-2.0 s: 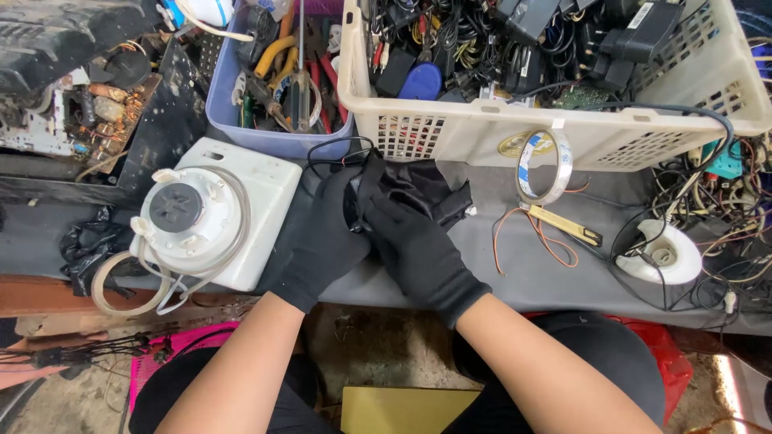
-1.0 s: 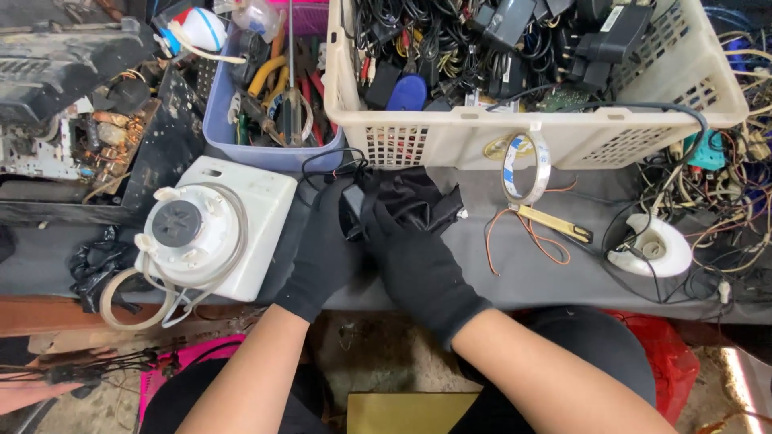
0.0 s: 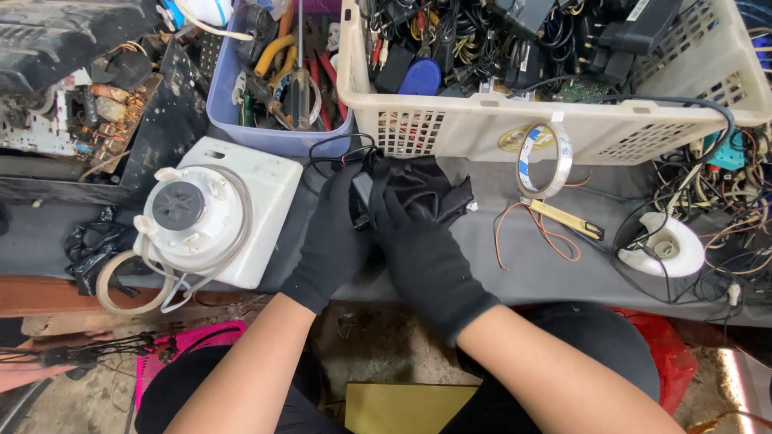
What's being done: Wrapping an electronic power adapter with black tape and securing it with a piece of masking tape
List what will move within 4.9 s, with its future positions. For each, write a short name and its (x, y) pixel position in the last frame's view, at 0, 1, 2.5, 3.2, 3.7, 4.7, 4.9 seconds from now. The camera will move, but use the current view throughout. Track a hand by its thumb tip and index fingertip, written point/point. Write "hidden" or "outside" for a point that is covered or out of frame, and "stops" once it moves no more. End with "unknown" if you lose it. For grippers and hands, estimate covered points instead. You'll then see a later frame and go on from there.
black power adapter with cord: (364, 199) (364, 199) (362, 212) (371, 218) stops
black cloth: (420, 192) (418, 192) (406, 209) (408, 216) (410, 224) (414, 233) (414, 238)
left hand: (381, 219)/(357, 164) (373, 223)/(348, 150) (378, 228)/(384, 186) (391, 245)/(369, 181) (389, 244)/(368, 182) (387, 246)/(353, 188) (377, 238)/(364, 191)
right hand: (379, 237)/(369, 196) (380, 199)/(381, 160) (388, 238)/(362, 205) (394, 237)/(358, 223) (402, 238)/(365, 227) (389, 200)/(396, 192) (396, 201)/(395, 205)

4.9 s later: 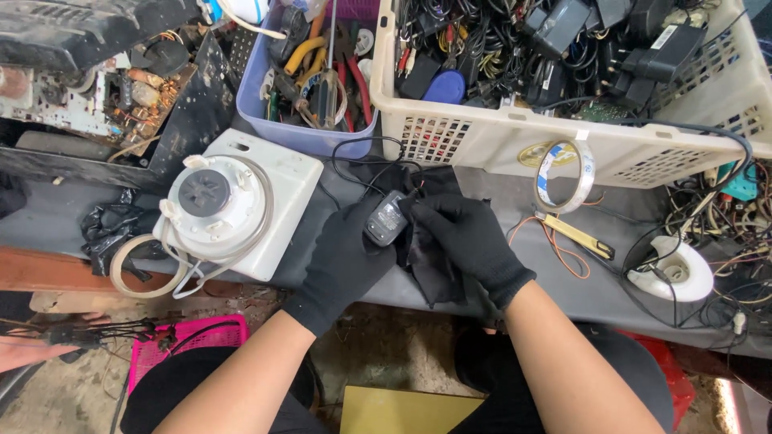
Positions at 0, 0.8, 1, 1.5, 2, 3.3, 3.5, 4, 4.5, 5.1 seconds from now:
black power adapter with cord: (387, 219) (374, 218) (373, 216) (371, 215) (372, 216) (375, 210) (376, 212) (378, 214) (383, 213) (370, 221)
black cloth: (432, 241) (432, 212) (432, 209) (432, 212) (427, 220) (430, 209) (430, 213) (425, 237) (431, 224) (429, 207)
left hand: (393, 240)/(385, 192) (387, 229)/(388, 186) (385, 226)/(386, 187) (383, 224)/(379, 190) (380, 228)/(383, 184) (388, 226)/(377, 188) (386, 225)/(378, 190) (377, 230)/(376, 182) (378, 233)/(383, 188) (384, 226)/(380, 205)
right hand: (417, 203)/(415, 208) (385, 216)/(381, 196) (387, 216)/(383, 204) (393, 211)/(385, 201) (390, 206)/(387, 195) (393, 220)/(381, 209) (395, 212)/(388, 189) (417, 195)/(410, 193) (457, 152)/(438, 155) (379, 241)/(378, 215)

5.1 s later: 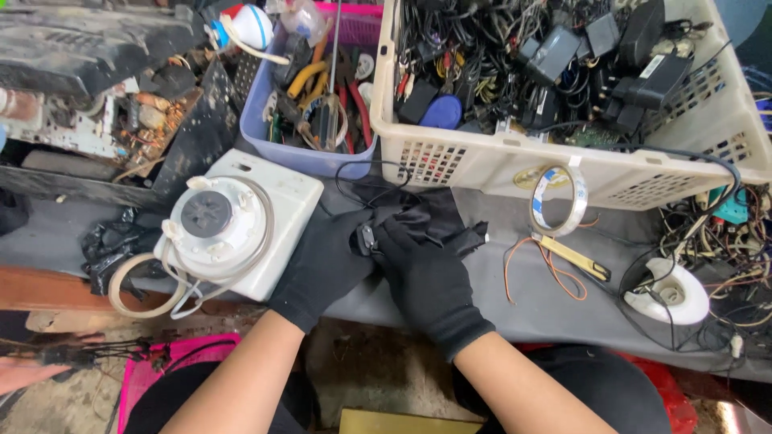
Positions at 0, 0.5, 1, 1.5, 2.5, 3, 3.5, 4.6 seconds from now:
black power adapter with cord: (368, 237) (368, 233) (368, 234) (377, 233) (384, 227) (385, 227) (385, 229) (375, 228)
black cloth: (427, 224) (426, 222) (430, 223) (433, 217) (434, 234) (433, 232) (431, 251) (433, 226)
left hand: (382, 242)/(379, 221) (377, 254)/(391, 224) (390, 235)/(385, 219) (394, 236)/(393, 210) (400, 244)/(390, 205) (385, 233)/(382, 207) (397, 238)/(390, 205) (393, 237)/(386, 206)
right hand: (377, 258)/(376, 231) (382, 250)/(373, 222) (384, 256)/(384, 224) (392, 229)/(385, 195) (451, 189)/(425, 193) (389, 276)/(386, 273) (437, 204)/(440, 188) (389, 266)/(378, 228)

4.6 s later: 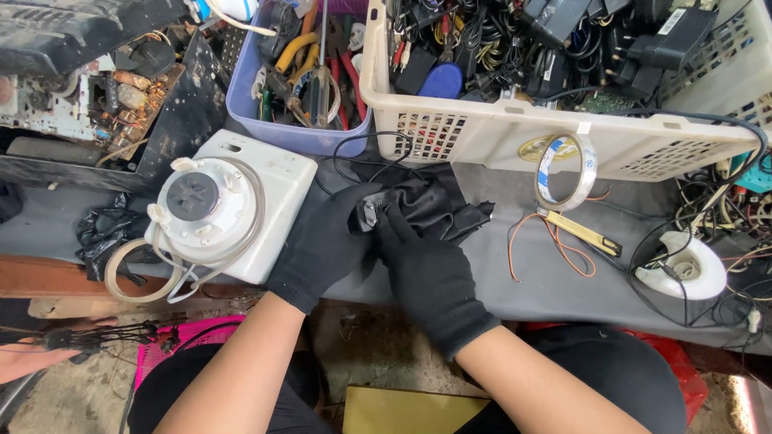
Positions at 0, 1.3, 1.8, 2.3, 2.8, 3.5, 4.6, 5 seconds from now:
black power adapter with cord: (373, 211) (374, 205) (380, 196) (379, 202) (386, 203) (375, 206) (379, 206) (373, 210)
black cloth: (432, 207) (432, 208) (431, 204) (434, 203) (423, 226) (424, 227) (415, 242) (416, 230)
left hand: (392, 220)/(383, 188) (362, 202)/(357, 175) (377, 205)/(371, 177) (382, 208)/(374, 180) (397, 213)/(381, 167) (376, 200)/(385, 206) (396, 230)/(386, 184) (390, 224)/(380, 192)
right hand: (387, 251)/(374, 212) (374, 252)/(356, 216) (372, 234)/(355, 191) (385, 243)/(363, 206) (403, 174)/(397, 166) (364, 215)/(367, 204) (398, 204)/(394, 199) (382, 201)/(381, 186)

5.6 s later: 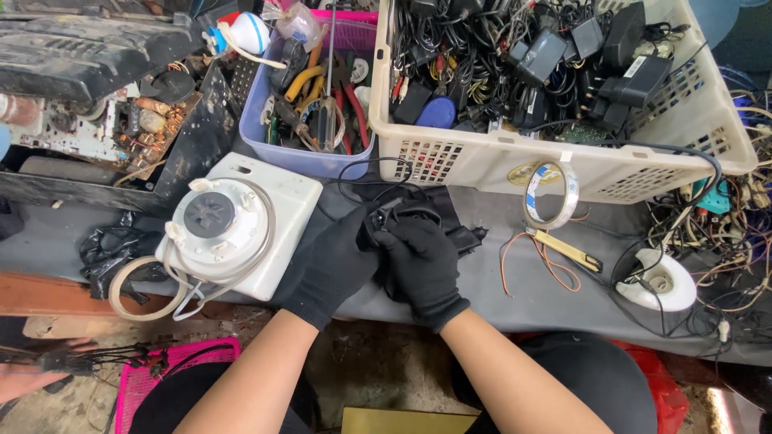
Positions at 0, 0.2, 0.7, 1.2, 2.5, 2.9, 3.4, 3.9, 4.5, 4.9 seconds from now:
black power adapter with cord: (381, 222) (380, 226) (379, 226) (383, 223) (389, 223) (380, 219) (376, 232) (375, 235) (372, 243) (366, 235)
black cloth: (422, 233) (421, 235) (429, 231) (414, 252) (424, 253) (434, 220) (423, 227) (419, 238) (417, 216) (417, 222)
left hand: (387, 232)/(383, 200) (387, 246)/(384, 209) (387, 240)/(376, 210) (395, 244)/(374, 205) (388, 241)/(378, 202) (390, 236)/(373, 202) (383, 240)/(378, 199) (393, 247)/(373, 211) (382, 243)/(371, 217) (383, 229)/(368, 225)
right hand: (376, 231)/(383, 226) (379, 236)/(383, 229) (382, 231)/(378, 202) (442, 185)/(424, 185) (449, 207)/(450, 217) (491, 186)/(454, 185) (412, 213)/(403, 234) (416, 230)/(421, 199) (384, 238)/(374, 211) (382, 247)/(371, 216)

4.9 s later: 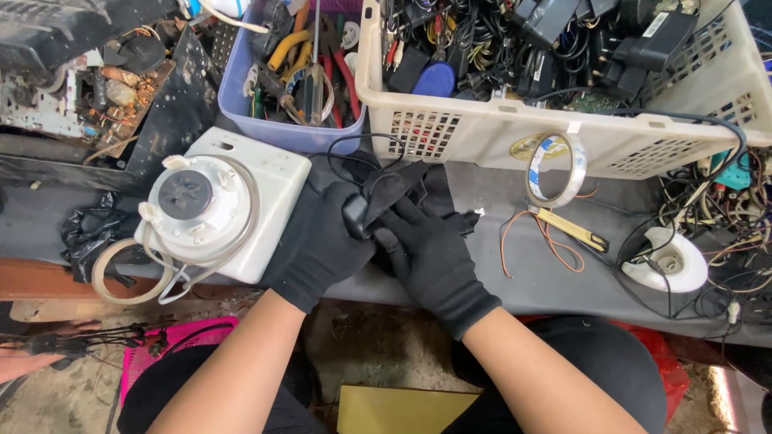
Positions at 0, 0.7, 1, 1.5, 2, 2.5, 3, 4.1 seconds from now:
black power adapter with cord: (358, 216) (373, 223) (357, 216) (360, 215) (361, 215) (360, 216) (370, 224) (361, 223)
black cloth: (411, 201) (403, 218) (407, 202) (410, 199) (410, 199) (414, 201) (408, 214) (410, 206)
left hand: (376, 209)/(361, 204) (384, 236)/(371, 198) (378, 230)/(359, 195) (385, 215)/(368, 194) (380, 207)/(372, 189) (377, 234)/(367, 199) (386, 228)/(374, 201) (381, 238)/(370, 206)
right hand: (373, 229)/(362, 195) (394, 180)/(386, 176) (370, 229)/(360, 185) (375, 243)/(380, 227) (365, 246)/(376, 225) (376, 249)/(373, 222) (398, 207)/(396, 212) (397, 237)/(385, 218)

